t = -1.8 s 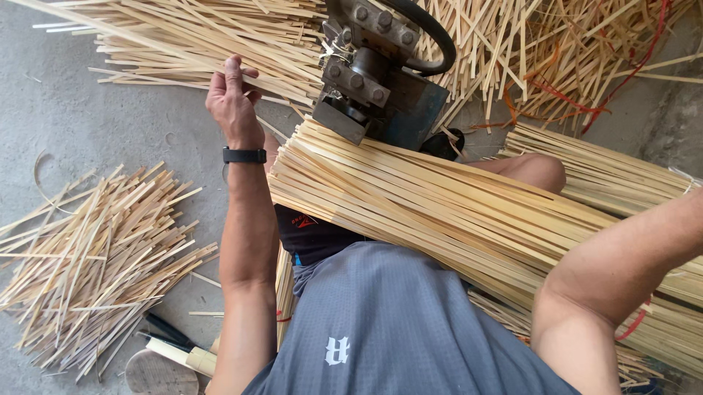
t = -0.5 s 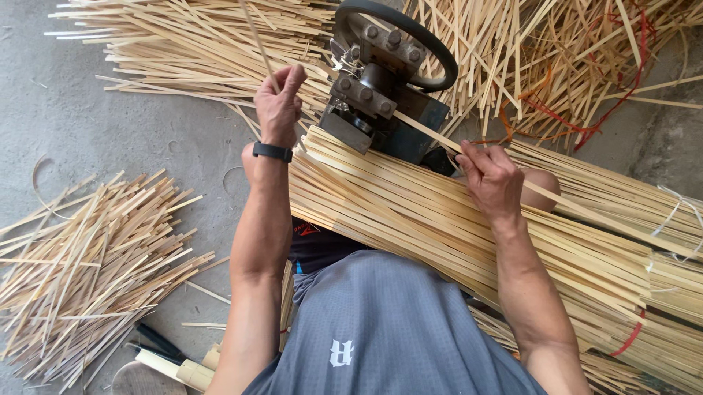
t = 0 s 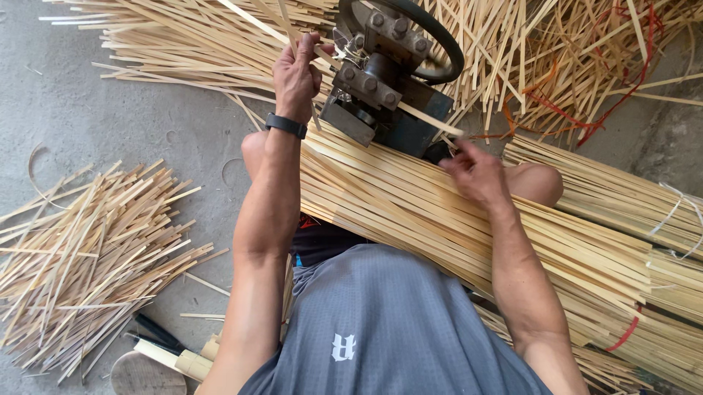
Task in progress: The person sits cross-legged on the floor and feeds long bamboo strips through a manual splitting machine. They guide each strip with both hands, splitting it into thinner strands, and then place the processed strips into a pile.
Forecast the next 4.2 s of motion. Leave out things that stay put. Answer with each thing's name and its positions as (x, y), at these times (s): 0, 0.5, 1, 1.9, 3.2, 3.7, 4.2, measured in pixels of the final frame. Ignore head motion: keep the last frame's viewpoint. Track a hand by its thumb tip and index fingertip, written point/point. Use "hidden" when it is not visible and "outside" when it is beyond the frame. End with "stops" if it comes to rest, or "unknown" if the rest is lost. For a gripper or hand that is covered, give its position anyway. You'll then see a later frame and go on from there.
bunch of thin bamboo strands: (289, 27) (246, 26) (249, 28) (258, 41) (270, 33) stops
long bamboo strip: (335, 64) (232, 15) hidden hidden hidden hidden hidden
long bamboo strip: hidden (456, 180) (461, 181) (466, 151) hidden hidden hidden
long bamboo strip: hidden hidden hidden hidden (537, 177) (361, 79) hidden
left hand: (304, 35)/(318, 37) (254, 22)/(272, 18) (264, 36)/(281, 38) (289, 51)/(293, 52) stops
right hand: (445, 162)/(452, 150) (443, 183)/(447, 181) (452, 180)/(455, 181) (474, 156)/(476, 155) (505, 153)/(510, 157) (431, 167)/(435, 165) (502, 156)/(509, 158)

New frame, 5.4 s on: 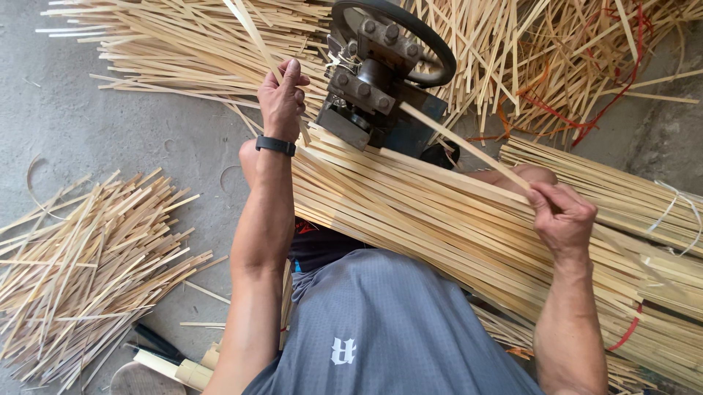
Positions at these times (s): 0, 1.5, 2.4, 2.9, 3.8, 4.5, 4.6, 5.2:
bunch of thin bamboo strands: (261, 46) (265, 44) (264, 42) (265, 38) (267, 33) (256, 33) (254, 34) (264, 39)
long bamboo strip: hidden hidden (513, 190) (528, 179) (241, 33) hidden hidden hidden
long bamboo strip: hidden hidden hidden hidden hidden (536, 184) (528, 180) (258, 41)
left hand: (292, 62)/(296, 64) (296, 60)/(299, 63) (292, 56)/(297, 61) (297, 55)/(300, 61) (291, 46)/(297, 51) (286, 51)/(289, 56) (286, 53)/(290, 57) (293, 55)/(296, 59)
right hand: (527, 188)/(528, 186) (435, 157)/(440, 145) (512, 194)/(512, 194) (523, 169)/(531, 176) (452, 178)/(454, 178) (539, 184)/(547, 194) (526, 178)/(531, 182) (562, 194)/(564, 198)

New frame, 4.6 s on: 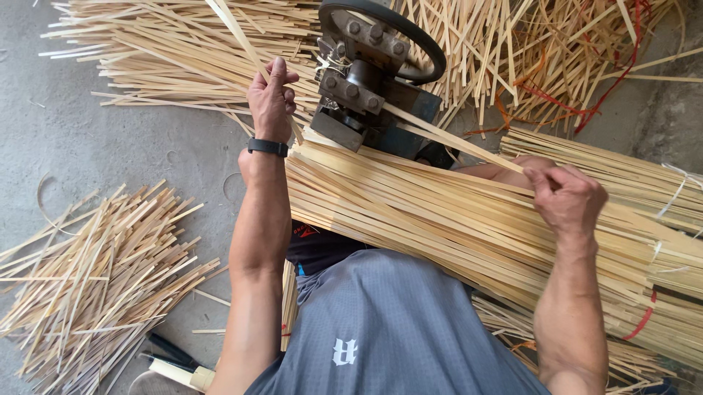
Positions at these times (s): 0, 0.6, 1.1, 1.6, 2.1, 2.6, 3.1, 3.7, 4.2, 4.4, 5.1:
bunch of thin bamboo strands: (245, 44) (255, 48) (245, 46) (248, 47) (249, 51) (253, 53) (252, 52) (259, 53) (253, 52) (253, 51) (249, 34)
long bamboo strip: (525, 171) (249, 51) hidden hidden hidden hidden hidden hidden hidden hidden hidden
long bamboo strip: (549, 180) (552, 179) (483, 150) (323, 73) hidden hidden hidden hidden hidden hidden hidden
long bamboo strip: hidden hidden hidden hidden (538, 176) (400, 113) (400, 113) hidden hidden hidden hidden
long bamboo strip: hidden hidden hidden hidden hidden hidden (528, 168) (336, 86) hidden hidden hidden
long bamboo strip: hidden hidden hidden hidden hidden hidden hidden hidden (548, 174) (480, 153) (236, 50)
left hand: (277, 61)/(281, 64) (284, 62)/(287, 66) (279, 65)/(282, 69) (282, 67)/(285, 69) (282, 68)/(284, 71) (283, 66)/(287, 69) (283, 68)/(287, 71) (287, 67)/(291, 70) (283, 66)/(287, 69) (286, 65)/(289, 68) (275, 43)/(280, 48)
right hand: (524, 169)/(530, 173) (562, 183)/(565, 187) (459, 140)/(462, 137) (442, 167)/(444, 169) (533, 172)/(535, 168) (436, 167)/(443, 155) (491, 147)/(495, 145) (435, 170)/(438, 171) (516, 163)/(523, 161) (447, 160)/(448, 150) (525, 166)/(534, 162)

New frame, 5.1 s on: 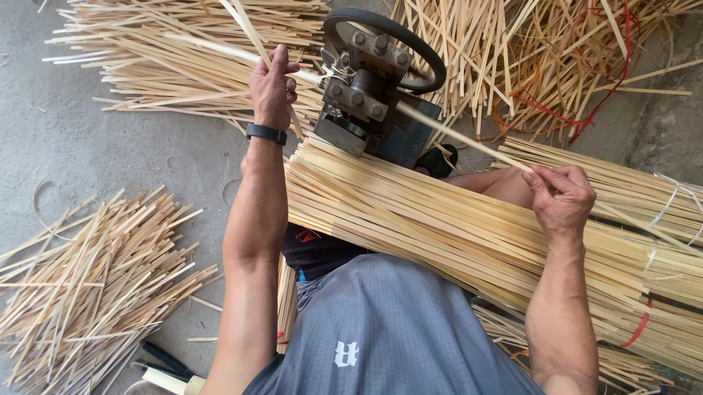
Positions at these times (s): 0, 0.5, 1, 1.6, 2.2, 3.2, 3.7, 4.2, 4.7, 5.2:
bunch of thin bamboo strands: (255, 38) (256, 43) (268, 30) (229, 47) (249, 46) (256, 50) (255, 51) (263, 40) (168, 44) (229, 42)
long bamboo strip: (549, 181) (416, 126) (246, 56) hidden hidden hidden hidden hidden hidden hidden
long bamboo strip: hidden hidden (475, 187) (546, 181) (352, 89) hidden hidden hidden hidden hidden
long bamboo strip: hidden hidden hidden hidden hidden hidden (530, 176) (280, 43) hidden hidden
long bamboo strip: hidden hidden hidden hidden hidden hidden hidden (528, 187) (448, 148) (280, 72)
left hand: (280, 48)/(285, 53) (271, 54)/(291, 60) (288, 41)/(297, 47) (239, 56)/(259, 55) (265, 60)/(280, 63) (277, 61)/(285, 71) (278, 64)/(285, 74) (292, 41)/(300, 53) (202, 38)/(204, 49) (245, 59)/(255, 51)
right hand: (524, 174)/(533, 169) (442, 175)/(448, 164) (470, 186)/(469, 177) (555, 174)/(560, 182) (446, 174)/(446, 174) (433, 177)/(433, 175) (504, 163)/(514, 166) (477, 156)/(481, 154) (454, 159)/(461, 150) (444, 183)/(448, 175)

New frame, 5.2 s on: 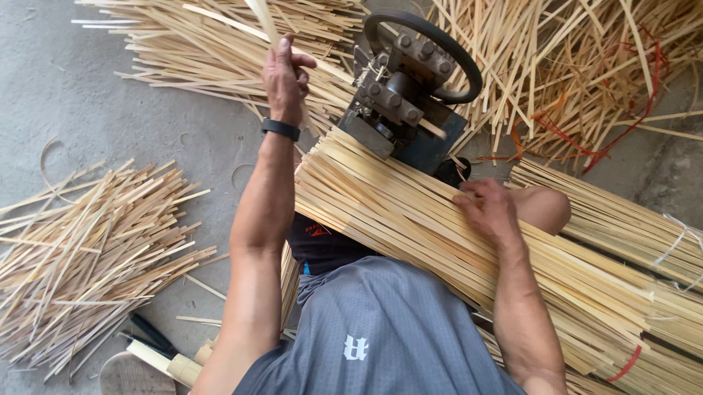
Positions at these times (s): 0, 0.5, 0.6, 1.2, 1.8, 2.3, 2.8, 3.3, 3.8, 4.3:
bunch of thin bamboo strands: (268, 24) (286, 30) (285, 33) (289, 33) (292, 38) (292, 39) (295, 43) stops
long bamboo strip: hidden (469, 199) (476, 210) (554, 199) (367, 75) hidden hidden hidden hidden hidden
long bamboo strip: hidden hidden hidden hidden hidden (560, 198) (392, 88) (392, 88) hidden hidden
long bamboo strip: hidden hidden hidden hidden hidden hidden hidden (544, 197) (444, 138) hidden
long bamboo strip: hidden hidden hidden hidden hidden hidden hidden (554, 209) (522, 210) (563, 207)
left hand: (282, 43)/(291, 36) (297, 47)/(304, 34) (296, 46)/(303, 34) (302, 51)/(311, 44) (305, 54)/(316, 50) (306, 56)/(315, 64) (312, 57)/(318, 56) (316, 58)/(320, 55) stops
right hand: (460, 193)/(464, 186) (453, 204)/(460, 193) (455, 208)/(462, 201) (535, 183)/(543, 194) (464, 185)/(465, 185) (555, 182)/(557, 191) (448, 189)/(449, 189) (526, 193)/(537, 187) (473, 185)/(488, 178) (529, 194)/(536, 185)

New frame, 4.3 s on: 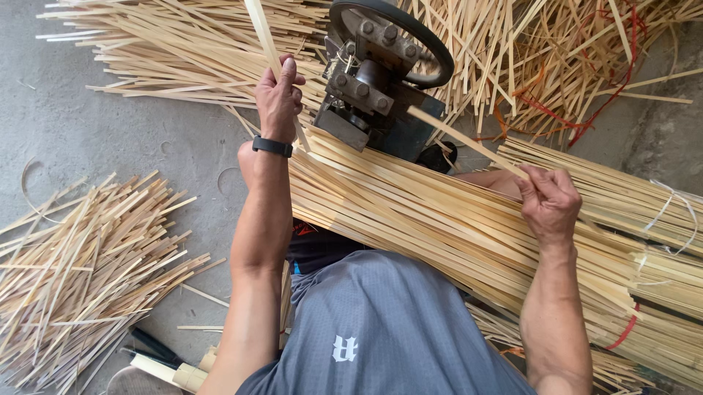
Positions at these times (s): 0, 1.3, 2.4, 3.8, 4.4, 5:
long bamboo strip: hidden (498, 194) (261, 35) hidden hidden hidden
long bamboo strip: hidden hidden hidden (481, 185) (459, 190) (475, 160)
right hand: (515, 179)/(521, 169) (499, 192)/(499, 193) (521, 169)/(524, 176) (462, 182)/(468, 173) (451, 185)/(453, 184) (459, 152)/(461, 149)

